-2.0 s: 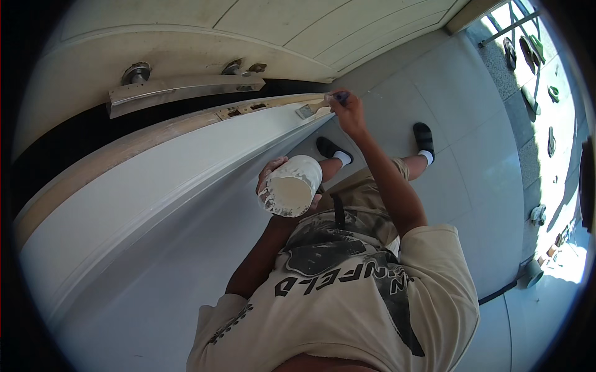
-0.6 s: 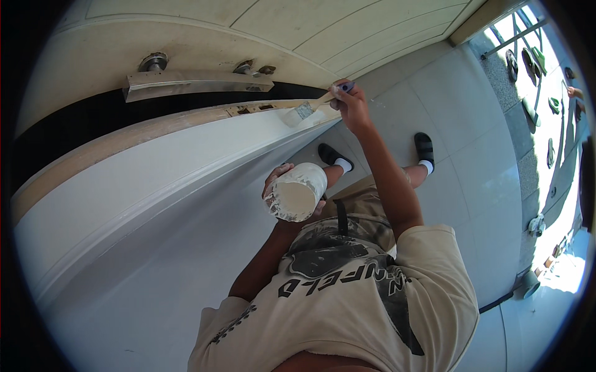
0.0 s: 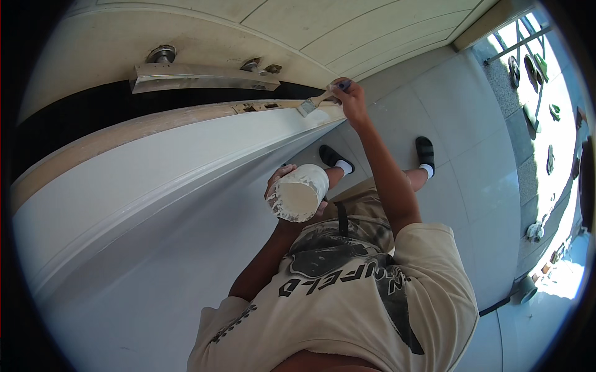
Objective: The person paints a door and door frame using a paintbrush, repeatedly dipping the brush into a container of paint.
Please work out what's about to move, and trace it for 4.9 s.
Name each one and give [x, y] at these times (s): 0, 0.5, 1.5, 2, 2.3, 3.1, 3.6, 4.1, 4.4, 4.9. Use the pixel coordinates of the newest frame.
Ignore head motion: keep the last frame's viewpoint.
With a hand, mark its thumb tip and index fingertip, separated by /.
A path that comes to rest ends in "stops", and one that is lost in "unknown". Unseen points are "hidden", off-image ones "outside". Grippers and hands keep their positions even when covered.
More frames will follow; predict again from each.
clear plastic paint container: [298, 193] [299, 193] [312, 186] [362, 151] [400, 131] [407, 127] [402, 122] [400, 121] [404, 117] [400, 111]
wooden paintbrush with blue tip: [321, 99] [335, 102] [352, 95] [494, 112] [531, 119] [434, 146] [455, 138] [449, 147] [451, 139] [448, 132]
left hand: [329, 205]/[288, 170] [329, 204]/[290, 169] [342, 199]/[304, 164] [386, 171]/[351, 126] [422, 158]/[390, 99] [431, 166]/[397, 92] [420, 152]/[380, 90] [424, 151]/[379, 88] [428, 148]/[383, 82] [422, 143]/[376, 79]
right hand: [329, 87]/[330, 90] [342, 94]/[345, 96] [363, 89]/[363, 90] [492, 118]/[501, 110] [550, 125]/[547, 117] [436, 162]/[438, 143] [456, 152]/[463, 126] [452, 149]/[463, 124] [449, 154]/[457, 128] [447, 143]/[458, 118]

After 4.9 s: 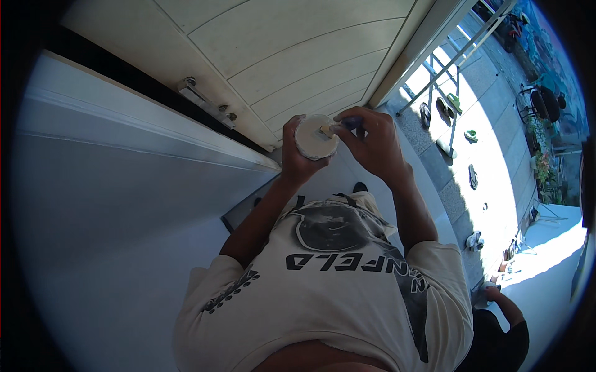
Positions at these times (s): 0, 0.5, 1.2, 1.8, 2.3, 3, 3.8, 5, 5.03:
clear plastic paint container: [317, 137] [312, 138] [305, 139] [284, 157] [263, 189] [250, 202] [252, 206] stops
wooden paintbrush with blue tip: [336, 127] [329, 131] [319, 132] [317, 138] [296, 142] [264, 154] [261, 155] [271, 162] [265, 163]
left hand: [333, 155]/[302, 119] [330, 157]/[298, 121] [323, 156]/[291, 124] [304, 170]/[271, 145] [282, 199]/[251, 174] [271, 213]/[241, 186] [272, 215]/[239, 192] stops
right hand: [336, 132]/[340, 120] [330, 134]/[333, 124] [322, 133]/[325, 124] [331, 125]/[327, 126] [309, 134]/[303, 134] [269, 147]/[271, 151] [267, 149]/[269, 149] [281, 157]/[283, 160] [277, 156]/[279, 159]

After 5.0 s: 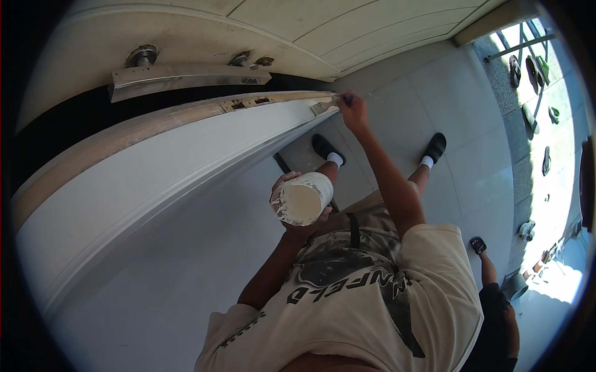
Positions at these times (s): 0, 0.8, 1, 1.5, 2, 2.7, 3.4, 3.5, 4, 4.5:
clear plastic paint container: [304, 199] [309, 199] [310, 199] [309, 199] [305, 199] [307, 198] [308, 198] [309, 198] [316, 196] [330, 187]
wooden paintbrush with blue tip: [329, 105] [318, 100] [334, 98] [317, 85] [320, 90] [313, 88] [327, 104] [325, 108] [356, 107] [391, 110]
left hand: [334, 209]/[289, 178] [337, 209]/[291, 180] [339, 209]/[292, 178] [337, 209]/[292, 180] [334, 209]/[288, 181] [334, 208]/[288, 181] [336, 208]/[289, 181] [337, 207]/[289, 180] [344, 207]/[297, 177] [363, 199]/[315, 161]
right hand: [346, 97]/[348, 100] [331, 91]/[332, 91] [348, 88]/[345, 91] [333, 71]/[331, 74] [333, 81]/[337, 83] [323, 78]/[326, 78] [337, 99]/[340, 97] [339, 99]/[340, 97] [363, 101]/[364, 105] [405, 104]/[403, 107]

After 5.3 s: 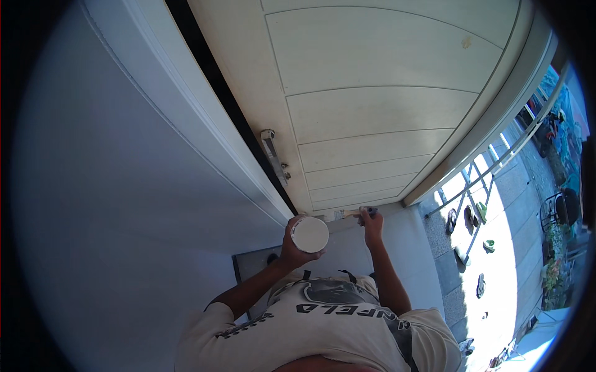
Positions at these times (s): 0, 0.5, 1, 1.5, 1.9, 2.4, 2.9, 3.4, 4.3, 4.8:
clear plastic paint container: [309, 234] [306, 232] [304, 229] [302, 225] [304, 219] [308, 210] [313, 219] [312, 217] [316, 217] [308, 215]
wooden paintbrush with blue tip: [350, 213] [355, 208] [365, 198] [367, 186] [371, 163] [375, 176] [319, 214] [325, 211] [329, 212] [317, 214]
right hand: [362, 208]/[360, 212] [365, 203]/[363, 206] [381, 192]/[378, 195] [384, 179]/[382, 180] [395, 156]/[395, 148] [403, 162]/[402, 150] [320, 222]/[319, 208] [324, 216]/[327, 202] [332, 214]/[335, 202] [318, 216]/[321, 203]

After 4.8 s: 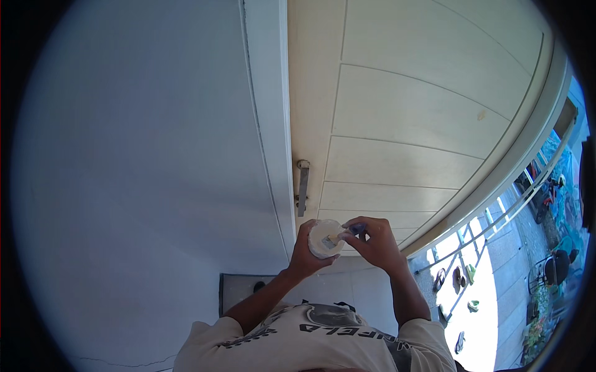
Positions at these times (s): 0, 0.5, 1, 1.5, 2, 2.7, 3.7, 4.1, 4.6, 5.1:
clear plastic paint container: [326, 239] [319, 232] [318, 231] [317, 229] [317, 231] [332, 238] [400, 247] [415, 243] [366, 218] [312, 169]
wooden paintbrush with blue tip: [342, 235] [334, 228] [331, 226] [332, 228] [334, 229] [353, 237] [436, 248] [451, 240] [414, 206] [376, 142]
right hand: [342, 237]/[347, 227] [334, 230]/[338, 221] [332, 229]/[336, 219] [334, 228]/[338, 218] [335, 230]/[339, 221] [354, 238]/[360, 229] [449, 248]/[448, 246] [463, 237]/[461, 236] [429, 195]/[427, 194] [403, 133]/[397, 122]

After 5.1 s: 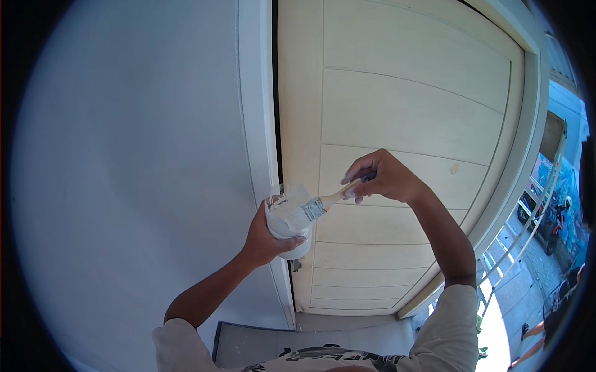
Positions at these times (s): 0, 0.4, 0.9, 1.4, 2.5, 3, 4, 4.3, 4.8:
clear plastic paint container: [289, 221] [310, 202] [338, 200] [328, 211] [317, 163] [302, 169] [302, 178] [308, 176] [314, 179]
wooden paintbrush with blue tip: [331, 199] [353, 135] [355, 185] [355, 175] hidden outside hidden hidden outside
left hand: [304, 240]/[286, 201] [321, 221]/[301, 181] [355, 226]/[328, 180] [347, 240]/[317, 196] [333, 173]/[309, 144] [316, 181]/[291, 151] [315, 194]/[293, 159] [326, 192]/[304, 155] [334, 197]/[315, 159]
right hand: [351, 191]/[348, 183] [367, 132]/[364, 126] [360, 178]/[356, 171] [366, 168]/[363, 160] outside outside outside outside outside

